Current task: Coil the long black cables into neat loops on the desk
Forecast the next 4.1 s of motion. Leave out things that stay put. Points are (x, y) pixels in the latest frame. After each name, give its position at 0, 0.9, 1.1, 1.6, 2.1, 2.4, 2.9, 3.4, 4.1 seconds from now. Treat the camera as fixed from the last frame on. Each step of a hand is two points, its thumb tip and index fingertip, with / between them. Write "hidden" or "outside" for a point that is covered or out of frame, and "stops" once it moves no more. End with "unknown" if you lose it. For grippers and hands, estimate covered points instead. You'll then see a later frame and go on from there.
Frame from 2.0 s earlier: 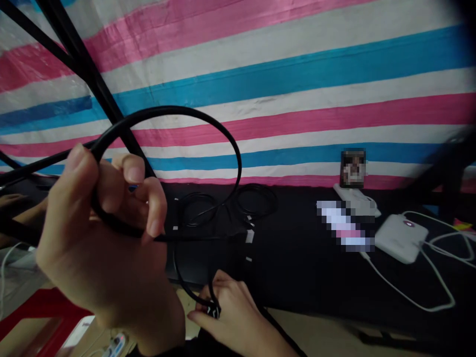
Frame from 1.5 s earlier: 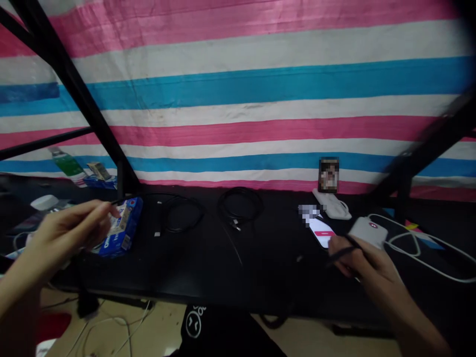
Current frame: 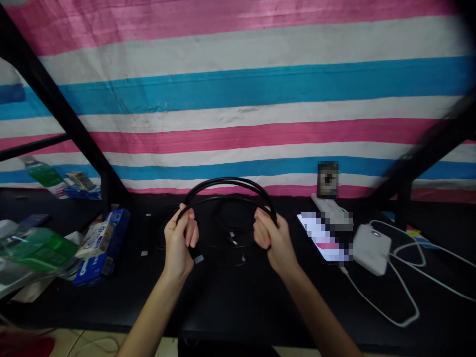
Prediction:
long black cable: (226, 216) (236, 214) (235, 215) (236, 213) (235, 214) (237, 213) (239, 228) (237, 249) (232, 225)
left hand: (192, 207)/(193, 217) (224, 215)/(217, 206) (222, 218)/(214, 207) (225, 213)/(219, 208) (218, 207)/(219, 208) (222, 209)/(219, 206) (225, 212)/(229, 217) (231, 223)/(227, 218) (210, 209)/(209, 218)
right hand: (256, 209)/(257, 220) (252, 213)/(254, 207) (252, 212)/(254, 206) (259, 207)/(259, 198) (252, 214)/(248, 209) (254, 213)/(257, 205) (256, 213)/(263, 197) (249, 221)/(248, 224) (246, 223)/(246, 232)

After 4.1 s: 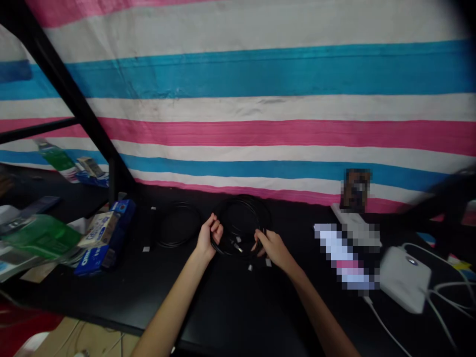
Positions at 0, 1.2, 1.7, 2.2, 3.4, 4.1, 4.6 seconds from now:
long black cable: (239, 230) (244, 219) stops
long black cable: (176, 225) (176, 225) (181, 244) (184, 255) (262, 298) (239, 313) (209, 302)
left hand: (217, 211)/(214, 221) (209, 216)/(200, 205) (198, 242)/(197, 231) (184, 244)/(191, 226) (236, 273)/(231, 268) (198, 277)/(194, 294) (163, 285)/(173, 308)
right hand: (255, 230)/(254, 240) (269, 219)/(272, 210) (272, 222)/(268, 215) (243, 267)/(234, 264) (303, 336)/(281, 322) (280, 322)/(266, 322) (265, 316)/(259, 301)

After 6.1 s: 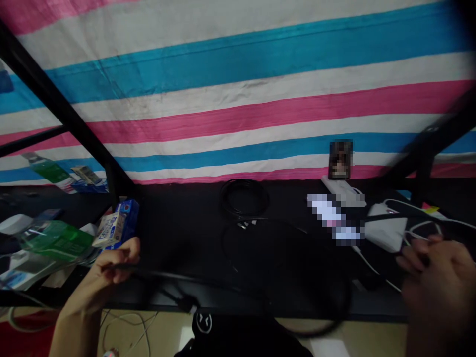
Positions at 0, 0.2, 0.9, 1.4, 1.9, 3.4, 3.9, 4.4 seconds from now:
long black cable: (275, 278) (267, 247) (247, 223) (292, 259) (246, 252) (271, 236) (280, 251) (279, 244)
left hand: (118, 265)/(120, 275) (125, 239)/(122, 240) (240, 162)/(236, 161) outside/(312, 339) (205, 228)/(217, 217) (170, 199)/(168, 214) (214, 244)/(213, 209) (219, 253)/(213, 225)
right hand: (420, 230)/(429, 247) (435, 232)/(433, 250) (277, 227)/(271, 245) (361, 224)/(337, 221) (286, 227)/(289, 194) (343, 221)/(336, 207) (344, 230)/(334, 232) (326, 216)/(313, 217)

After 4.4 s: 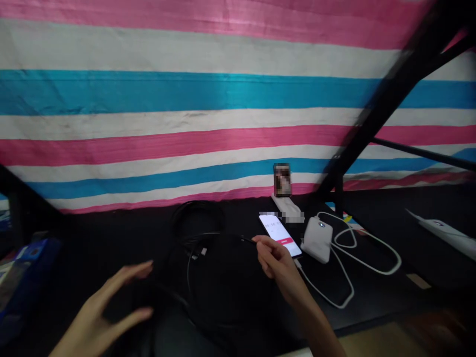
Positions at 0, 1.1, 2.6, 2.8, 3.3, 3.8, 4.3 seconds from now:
long black cable: (216, 278) (190, 308) (194, 214) (196, 221) stops
left hand: (147, 303)/(145, 265) (175, 315)/(176, 304) (175, 206)/(169, 208) (180, 222)/(170, 214) (171, 220)/(172, 214) (161, 223)/(164, 221) (162, 224)/(165, 222)
right hand: (257, 241)/(250, 241) (208, 295)/(213, 292) (213, 213)/(218, 199) (216, 217)/(218, 208) (223, 213)/(221, 211) (228, 214)/(226, 213) (228, 215)/(225, 213)

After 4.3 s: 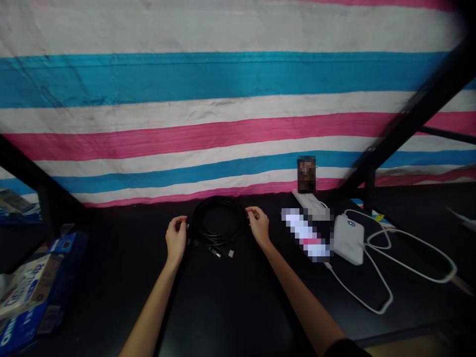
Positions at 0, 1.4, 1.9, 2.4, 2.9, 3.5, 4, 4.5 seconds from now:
long black cable: (218, 224) (218, 224) (218, 224) (214, 222) (165, 229) (149, 231) stops
long black cable: (216, 219) (216, 219) (216, 219) (211, 219) (162, 227) (138, 228) (148, 220) (164, 207)
coiled black cable: (218, 223) (218, 223) (218, 223) (214, 222) (167, 229) (150, 231) stops
left hand: (184, 220)/(186, 218) (181, 221)/(181, 219) (229, 245)/(230, 233) (219, 239)/(213, 236) (168, 245)/(164, 243) (150, 239)/(143, 238) unknown

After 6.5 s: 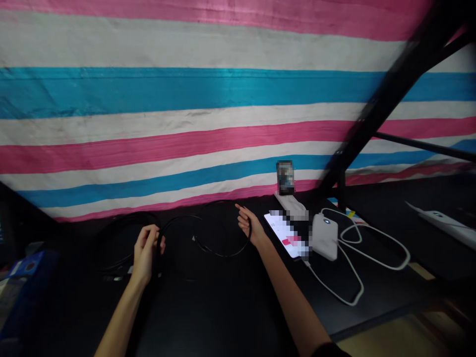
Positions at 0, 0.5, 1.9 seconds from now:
long black cable: (202, 234) (201, 231) (168, 239)
left hand: (157, 228)/(159, 232) (150, 228)/(155, 234) (127, 235)/(134, 250)
right hand: (240, 208)/(235, 206) (245, 207)/(240, 204) (190, 272)/(191, 266)

